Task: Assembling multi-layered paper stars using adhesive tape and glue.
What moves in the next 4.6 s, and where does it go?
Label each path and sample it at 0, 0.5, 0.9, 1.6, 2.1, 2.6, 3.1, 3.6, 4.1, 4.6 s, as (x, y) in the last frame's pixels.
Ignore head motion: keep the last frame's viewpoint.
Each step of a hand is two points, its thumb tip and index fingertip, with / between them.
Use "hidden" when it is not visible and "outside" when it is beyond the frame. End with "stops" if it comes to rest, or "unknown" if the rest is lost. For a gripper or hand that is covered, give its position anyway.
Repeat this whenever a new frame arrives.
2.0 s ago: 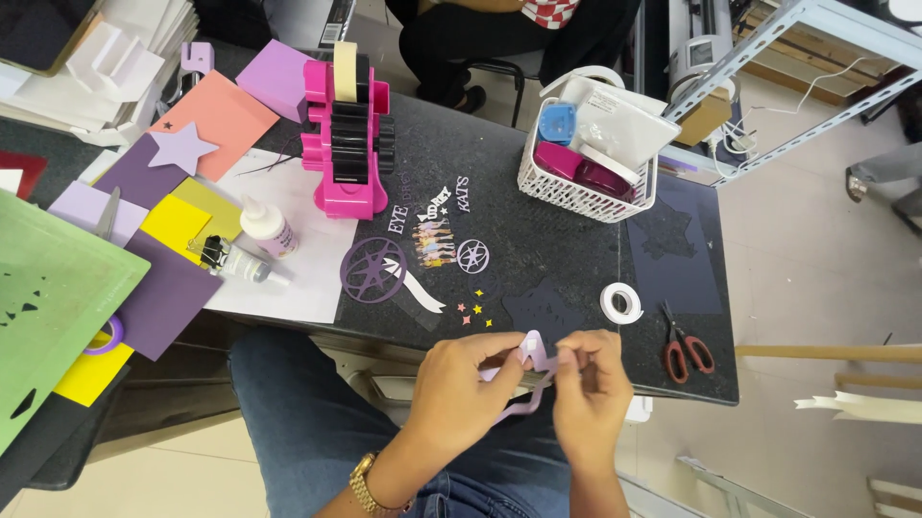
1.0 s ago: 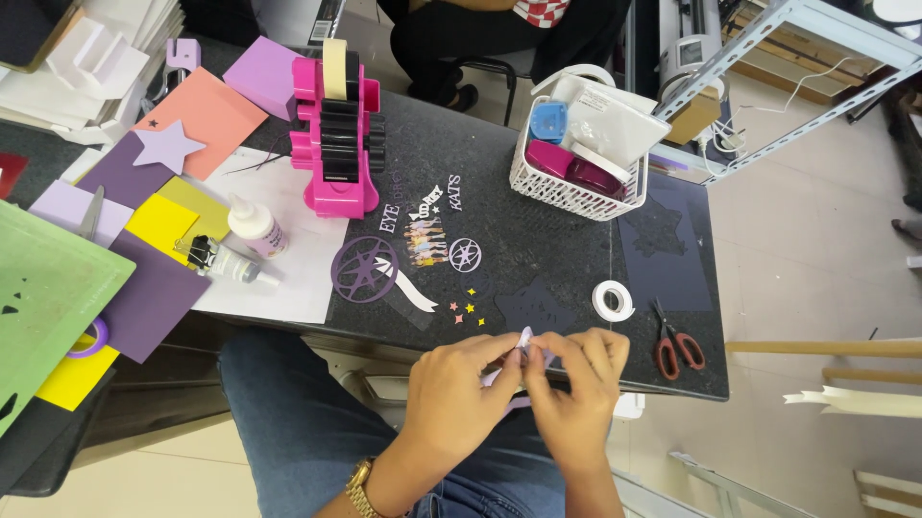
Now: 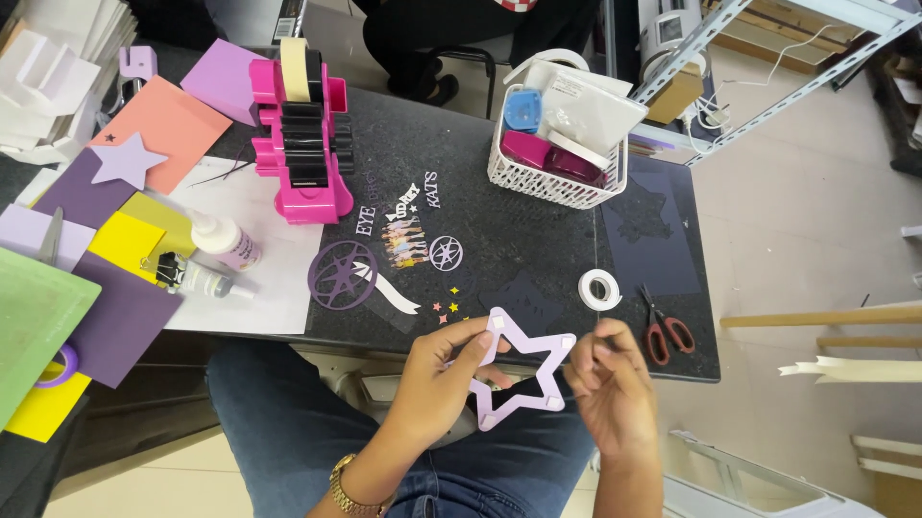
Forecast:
lavender paper star frame: (516, 370) (502, 391) (488, 409) (494, 410) (495, 404) (498, 406) (507, 395) (523, 402) (521, 397) (514, 396)
left hand: (489, 336)/(508, 328) (509, 365)/(506, 339) (504, 363)/(521, 360) (511, 361)/(520, 359) (510, 358)/(519, 359) (514, 360)/(521, 357) (513, 358)/(524, 354) (521, 373)/(526, 357) (513, 371)/(522, 357) (510, 373)/(523, 357)
right hand: (596, 349)/(600, 341) (535, 367)/(529, 374) (527, 357)/(526, 346) (523, 357)/(519, 345) (530, 354)/(522, 344) (527, 353)/(524, 343) (576, 346)/(567, 351) (560, 366)/(549, 352) (556, 367)/(553, 359) (575, 364)/(558, 370)

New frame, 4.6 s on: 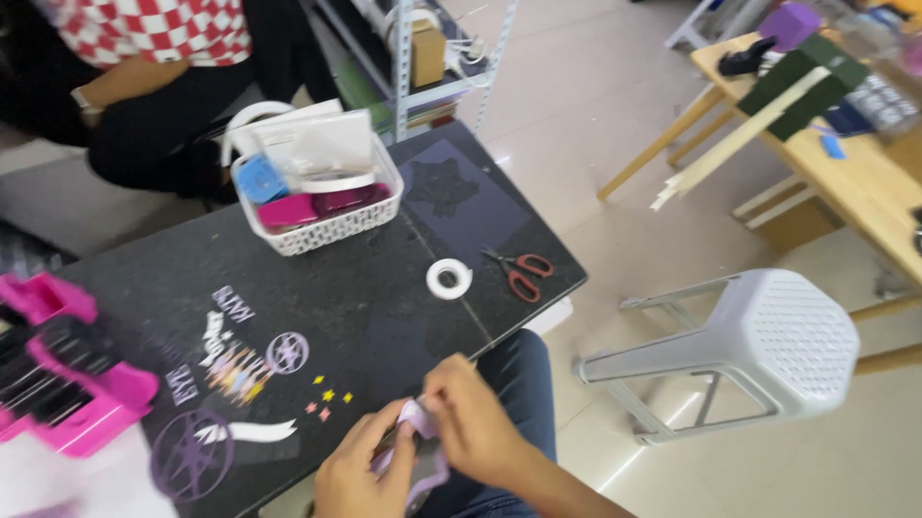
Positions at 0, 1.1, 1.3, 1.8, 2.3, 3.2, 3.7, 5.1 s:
lavender paper star frame: (412, 453) (399, 422) (406, 417) (415, 442) (419, 456) (414, 461) (408, 449) (402, 442)
left hand: (405, 427)/(407, 404) (355, 413)/(388, 404) (370, 415)/(391, 401) (402, 427)/(406, 409) (406, 428)/(419, 412) (404, 428)/(416, 408) (398, 424)/(413, 421) (389, 423)/(401, 398)
right hand: (435, 393)/(431, 402) (472, 377)/(478, 384) (450, 369)/(429, 368) (421, 407)/(418, 419) (421, 414)/(421, 421) (417, 412)/(403, 402) (411, 410)/(402, 400) (407, 405)/(396, 390)

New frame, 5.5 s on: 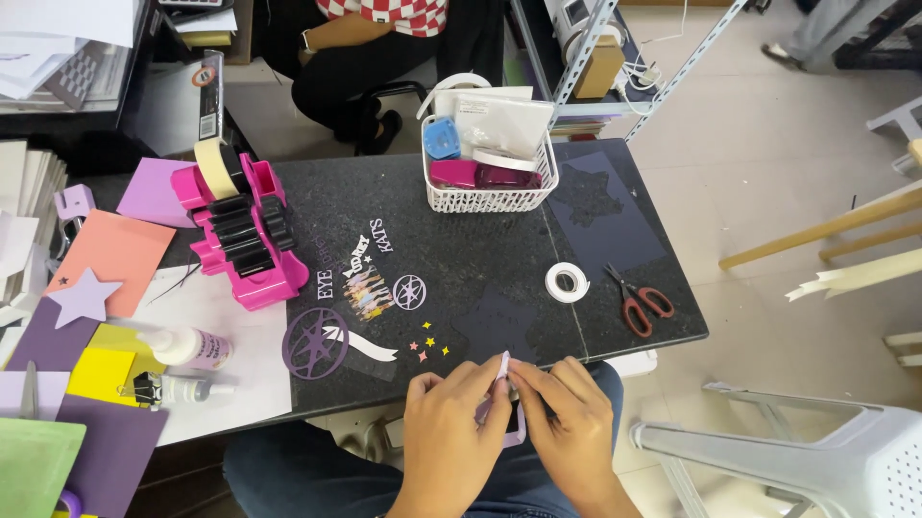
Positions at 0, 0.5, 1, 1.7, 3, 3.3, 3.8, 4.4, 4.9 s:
lavender paper star frame: (503, 404) (500, 403) (509, 376) (508, 372) (509, 397) stops
left hand: (500, 382)/(510, 357) (498, 386)/(512, 364) (480, 377)/(487, 358) (477, 391)/(480, 342) (508, 387)/(518, 368) (502, 385)/(515, 367) (501, 387)/(510, 356) stops
right hand: (517, 374)/(511, 357) (513, 371)/(513, 370) (627, 376)/(630, 380) (610, 348)/(580, 357) (523, 376)/(522, 356) (522, 376)/(515, 358) stops

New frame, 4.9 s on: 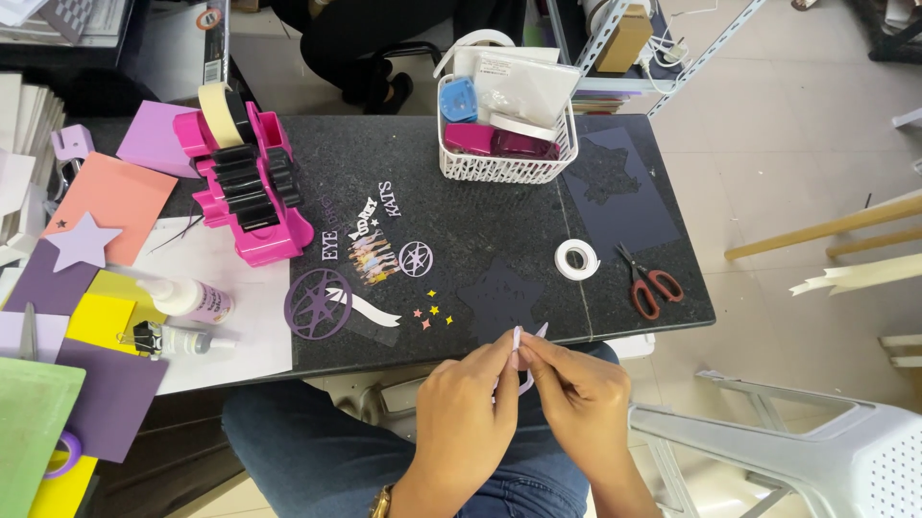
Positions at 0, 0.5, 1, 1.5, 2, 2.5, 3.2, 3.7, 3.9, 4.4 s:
lavender paper star frame: (519, 367) (519, 364) (521, 363) (531, 377) (478, 363) (483, 313) (522, 332) (501, 333) (512, 347) (540, 385)
left hand: (509, 362)/(521, 336) (508, 358)/(517, 326) (514, 358)/(522, 326) (522, 376)/(541, 350) (453, 343)/(471, 359) (495, 353)/(495, 335) (537, 359)/(529, 382) (517, 368)/(512, 384) (521, 388)/(525, 399) (538, 421)/(543, 429)
right hand: (530, 352)/(523, 332) (526, 348)/(521, 330) (529, 346)/(527, 333) (563, 352)/(561, 348) (752, 322)/(744, 316) (708, 259)/(703, 252) (583, 347)/(580, 318) (532, 402)/(542, 369) (579, 365)/(579, 342) (568, 378)/(567, 382)

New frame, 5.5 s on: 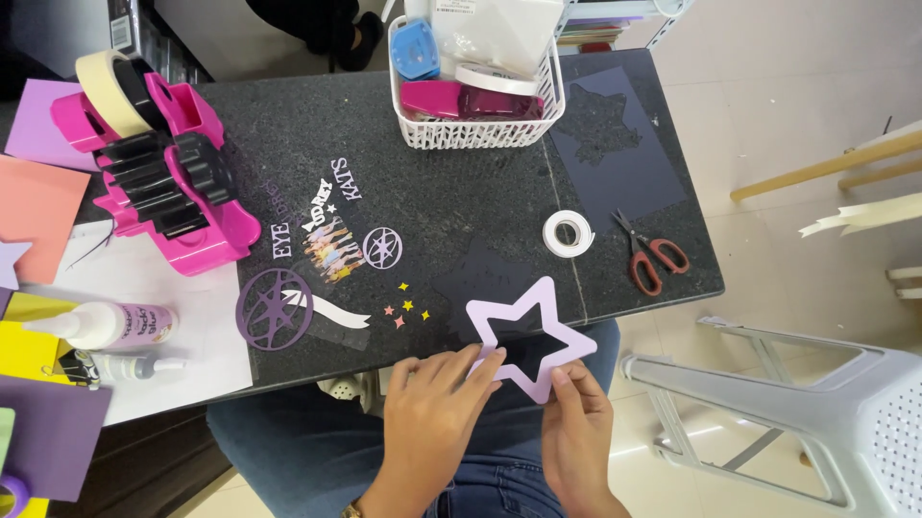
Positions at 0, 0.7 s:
lavender paper star frame: (529, 340) (517, 360)
left hand: (497, 377)/(500, 356) (479, 385)/(487, 375)
right hand: (557, 371)/(550, 383) (544, 389)/(534, 358)

